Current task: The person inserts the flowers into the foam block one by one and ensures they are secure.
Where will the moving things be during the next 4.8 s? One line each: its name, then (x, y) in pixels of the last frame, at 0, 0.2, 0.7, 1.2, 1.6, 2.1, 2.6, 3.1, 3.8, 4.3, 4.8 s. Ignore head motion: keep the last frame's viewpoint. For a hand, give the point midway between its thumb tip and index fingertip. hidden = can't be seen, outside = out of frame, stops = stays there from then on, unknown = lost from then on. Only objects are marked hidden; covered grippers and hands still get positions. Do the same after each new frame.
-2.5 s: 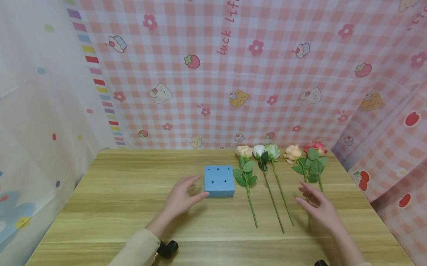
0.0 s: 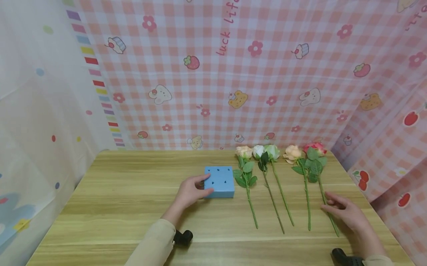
pink rose with leafy stem: (318, 177) (318, 177) (318, 177) (318, 177) (319, 178) (318, 178) (314, 169) (296, 148) (261, 141) (244, 133) (227, 127)
right hand: (318, 196) (318, 196) (317, 196) (316, 198) (318, 198) (318, 199) (311, 190) (292, 181) (261, 175) (244, 168) (229, 160)

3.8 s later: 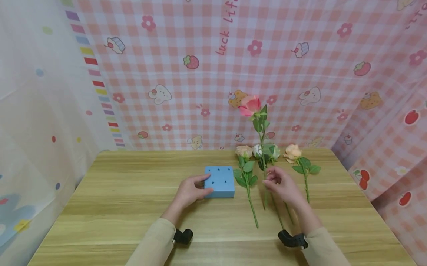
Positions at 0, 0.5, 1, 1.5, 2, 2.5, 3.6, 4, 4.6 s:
pink rose with leafy stem: (262, 140) (244, 133) (227, 127) (217, 124) (209, 122) (204, 120) (205, 124) (208, 127) (206, 130)
right hand: (261, 175) (244, 167) (230, 159) (221, 155) (213, 150) (208, 148) (207, 149) (208, 152) (208, 155)

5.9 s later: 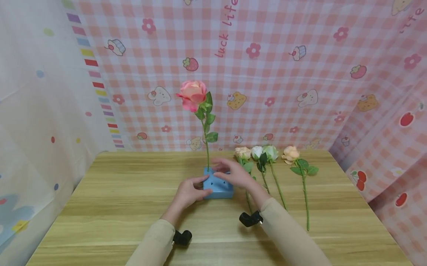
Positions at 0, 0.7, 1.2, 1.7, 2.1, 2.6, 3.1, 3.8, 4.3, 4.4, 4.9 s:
right hand: (212, 166) (230, 174) (248, 175) (268, 178) (275, 181) (276, 186) (274, 189) stops

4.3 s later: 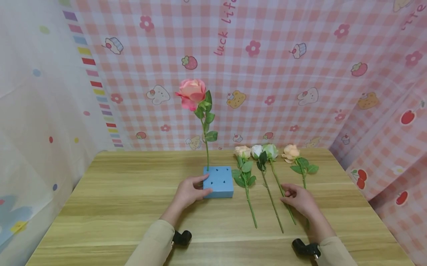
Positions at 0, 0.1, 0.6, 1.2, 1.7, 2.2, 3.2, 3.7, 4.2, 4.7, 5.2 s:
pale green rose with bare stem: (277, 178) (277, 178) (276, 178) (277, 169) (276, 164) (268, 161) (252, 148) (246, 142) (240, 137) (233, 135) (228, 133)
right hand: (277, 189) (277, 189) (277, 189) (280, 186) (273, 181) (265, 178) (248, 168) (240, 161) (234, 157) (228, 153) (222, 150)

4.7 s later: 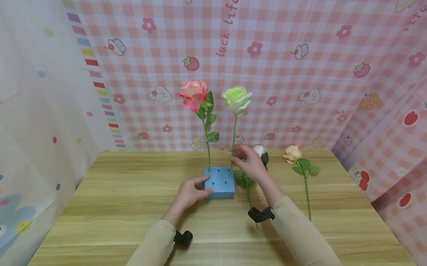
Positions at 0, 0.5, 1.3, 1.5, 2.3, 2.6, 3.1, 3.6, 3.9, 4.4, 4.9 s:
pale green rose with bare stem: (234, 135) (229, 134) (224, 138) (224, 138) (222, 142) stops
right hand: (229, 153) (224, 150) (219, 152) (219, 153) (219, 156) (218, 156) (218, 156) (219, 157) (221, 160) (229, 168) (240, 174)

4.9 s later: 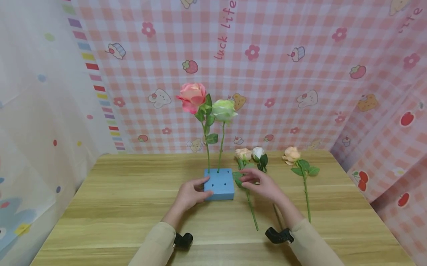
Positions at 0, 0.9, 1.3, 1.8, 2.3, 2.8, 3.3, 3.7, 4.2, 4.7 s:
white rosebud with dark leaves: (263, 171) (263, 171) (263, 171) (263, 171) (263, 171) (266, 184) (267, 184) (268, 185) (268, 184) (269, 172)
right hand: (239, 176) (266, 186) (268, 192) (267, 193) (268, 194) (267, 196) (270, 194) (269, 194) (270, 194) (268, 187)

